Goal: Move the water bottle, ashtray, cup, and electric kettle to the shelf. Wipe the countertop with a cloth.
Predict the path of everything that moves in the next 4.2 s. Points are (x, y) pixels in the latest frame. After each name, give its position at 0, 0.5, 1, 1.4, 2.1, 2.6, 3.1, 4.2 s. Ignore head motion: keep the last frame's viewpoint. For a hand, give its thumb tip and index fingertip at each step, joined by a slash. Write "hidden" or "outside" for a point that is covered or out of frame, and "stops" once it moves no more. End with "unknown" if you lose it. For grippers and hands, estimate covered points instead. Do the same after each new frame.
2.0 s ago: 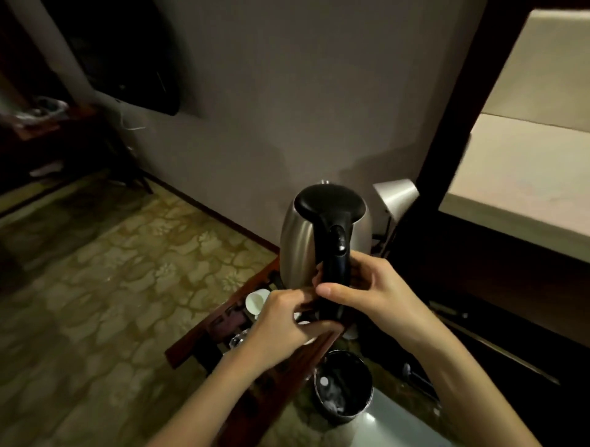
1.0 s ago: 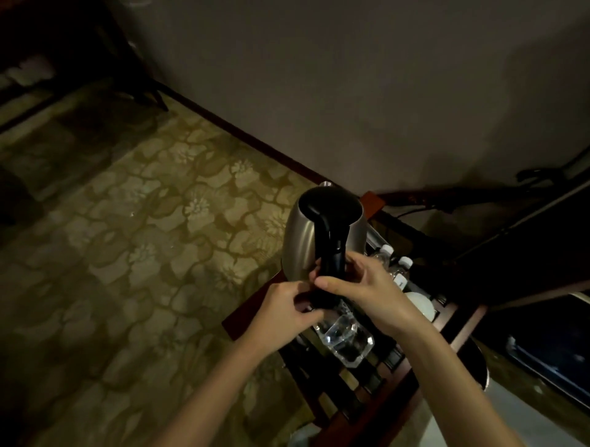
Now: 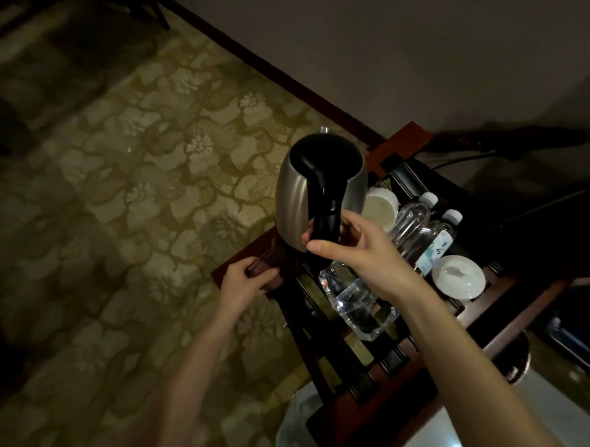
steel electric kettle with black handle: (321, 192) (289, 225) (302, 240) (308, 241) (308, 241) (308, 241) hidden hidden
purple cloth: (268, 265) (236, 282) (252, 300) (255, 301) (571, 178) hidden hidden hidden
left hand: (275, 272)/(272, 268) (239, 288)/(235, 281) (253, 309)/(250, 298) (262, 311)/(255, 303) (576, 211)/(547, 169) unknown
right hand: (312, 247)/(310, 228) (269, 291)/(270, 269) (289, 311)/(293, 287) (305, 305)/(317, 286) outside unknown

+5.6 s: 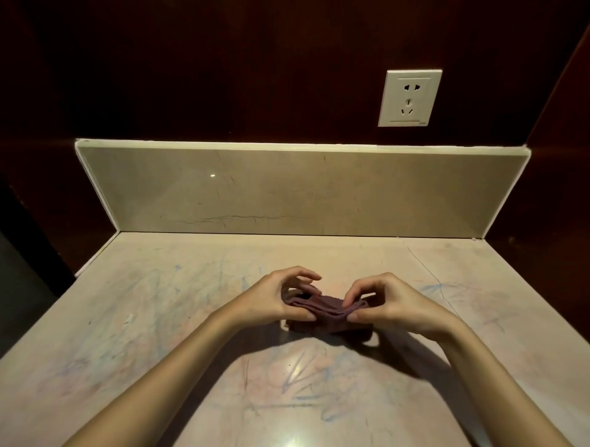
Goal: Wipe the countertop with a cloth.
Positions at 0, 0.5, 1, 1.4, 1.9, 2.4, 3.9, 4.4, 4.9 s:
purple cloth: (326, 312) (347, 306) (329, 300) (321, 289) (335, 307) (424, 357) (556, 386) (500, 317) (465, 262)
left hand: (314, 318)/(320, 286) (313, 292)/(313, 292) (310, 274)/(310, 267) (313, 295)/(317, 263) (327, 317)/(334, 281) (432, 384)/(413, 324) (560, 408)/(542, 349) (504, 331)/(491, 292) (464, 269)/(456, 244)
right hand: (348, 318)/(344, 313) (362, 273)/(362, 266) (344, 278)/(340, 274) (317, 294)/(311, 266) (334, 321)/(332, 281) (426, 370)/(408, 322) (566, 390)/(557, 341) (507, 314)/(511, 287) (467, 261)/(475, 244)

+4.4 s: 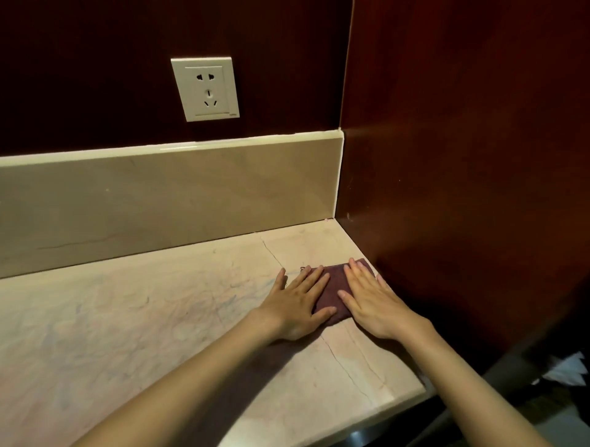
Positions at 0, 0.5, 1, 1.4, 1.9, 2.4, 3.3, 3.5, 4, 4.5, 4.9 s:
purple cloth: (336, 292) (316, 245) (313, 239) (312, 248) (328, 300) (350, 371) (313, 313) (301, 285) (285, 245) (282, 243) (282, 258)
left hand: (334, 306)/(328, 270) (312, 253)/(308, 228) (309, 247)/(306, 225) (308, 258)/(304, 234) (325, 318)/(320, 279) (348, 398)/(339, 339) (304, 328)/(303, 289) (291, 297)/(291, 265) (277, 252)/(276, 231) (276, 251)/(275, 229) (274, 267)/(272, 241)
right hand: (339, 289)/(346, 261) (316, 243)/(325, 225) (312, 237)/(320, 220) (314, 247)/(321, 227) (333, 301)/(336, 268) (358, 382)/(350, 327) (316, 317)/(314, 281) (304, 290)/(305, 261) (285, 249)/(289, 230) (283, 245)/(287, 227) (285, 261)/(287, 239)

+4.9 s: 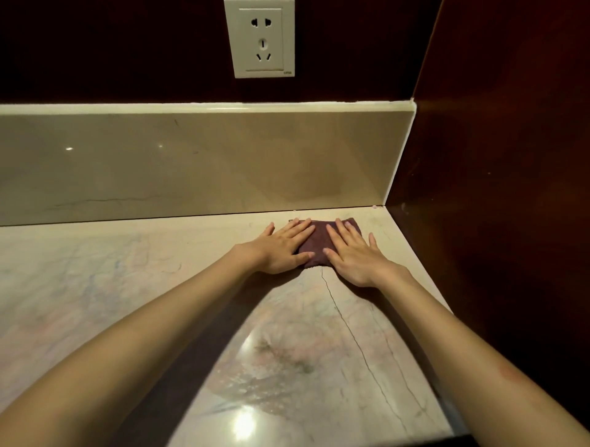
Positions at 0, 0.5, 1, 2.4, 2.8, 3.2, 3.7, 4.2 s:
purple cloth: (321, 242) (319, 301) (322, 395) (286, 251) (282, 231) (282, 229) (279, 255) (274, 332)
left hand: (312, 252)/(313, 222) (308, 319)/(312, 274) (314, 428)/(313, 342) (273, 258)/(279, 230) (274, 236)/(277, 213) (274, 236)/(276, 212) (269, 267)/(273, 235) (263, 353)/(268, 299)
right hand: (324, 247)/(329, 222) (326, 309)/(327, 271) (337, 419)/(328, 344) (288, 258)/(287, 232) (285, 235)/(285, 214) (285, 232)/(285, 211) (284, 262)/(283, 236) (282, 343)/(277, 298)

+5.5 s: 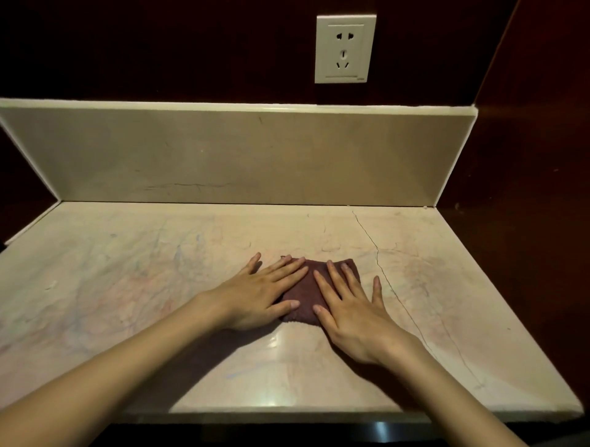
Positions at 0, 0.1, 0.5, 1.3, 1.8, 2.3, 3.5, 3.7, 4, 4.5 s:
purple cloth: (312, 290) (310, 276) (307, 236) (305, 220) (301, 230) (291, 287) (270, 329) (264, 300) (259, 258) (251, 222)
left hand: (299, 300)/(309, 263) (298, 285)/(307, 250) (295, 242)/(304, 217) (295, 227)/(302, 205) (291, 237)/(298, 214) (278, 300)/(286, 262) (254, 344)/(266, 296) (249, 313)/(261, 273) (246, 264)/(257, 229) (242, 228)/(253, 205)
right hand: (313, 302)/(316, 264) (311, 285)/(314, 253) (307, 242)/(311, 220) (307, 224)/(310, 205) (305, 236)/(305, 215) (294, 298)/(294, 263) (271, 339)/(272, 295) (265, 308)/(269, 271) (259, 263)/(263, 236) (253, 225)/(257, 205)

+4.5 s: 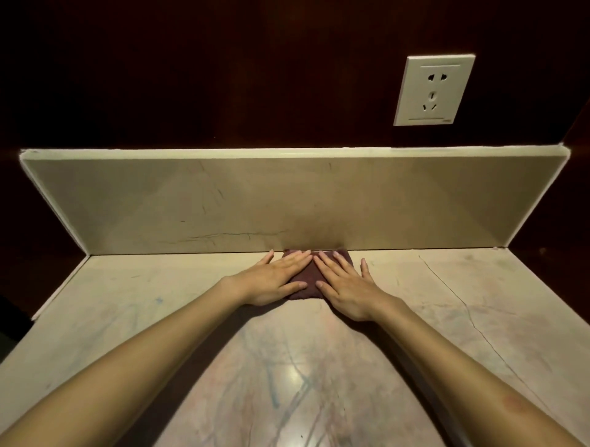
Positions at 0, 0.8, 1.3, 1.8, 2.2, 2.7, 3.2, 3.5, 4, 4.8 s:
purple cloth: (313, 274) (311, 294) (318, 399) outside outside (290, 325) (278, 271) (279, 271) (268, 306) outside
left hand: (305, 283)/(312, 253) (300, 307)/(307, 273) (302, 421)/(311, 361) outside outside/(311, 412) (273, 332)/(287, 299) (266, 277)/(277, 253) (267, 278)/(278, 253) (254, 314)/(267, 282) outside
right hand: (317, 279)/(315, 253) (320, 305)/(320, 272) (335, 424)/(317, 367) outside outside/(317, 424) (298, 338)/(293, 301) (284, 277)/(282, 252) (285, 275)/(282, 251) (276, 316)/(273, 284) outside

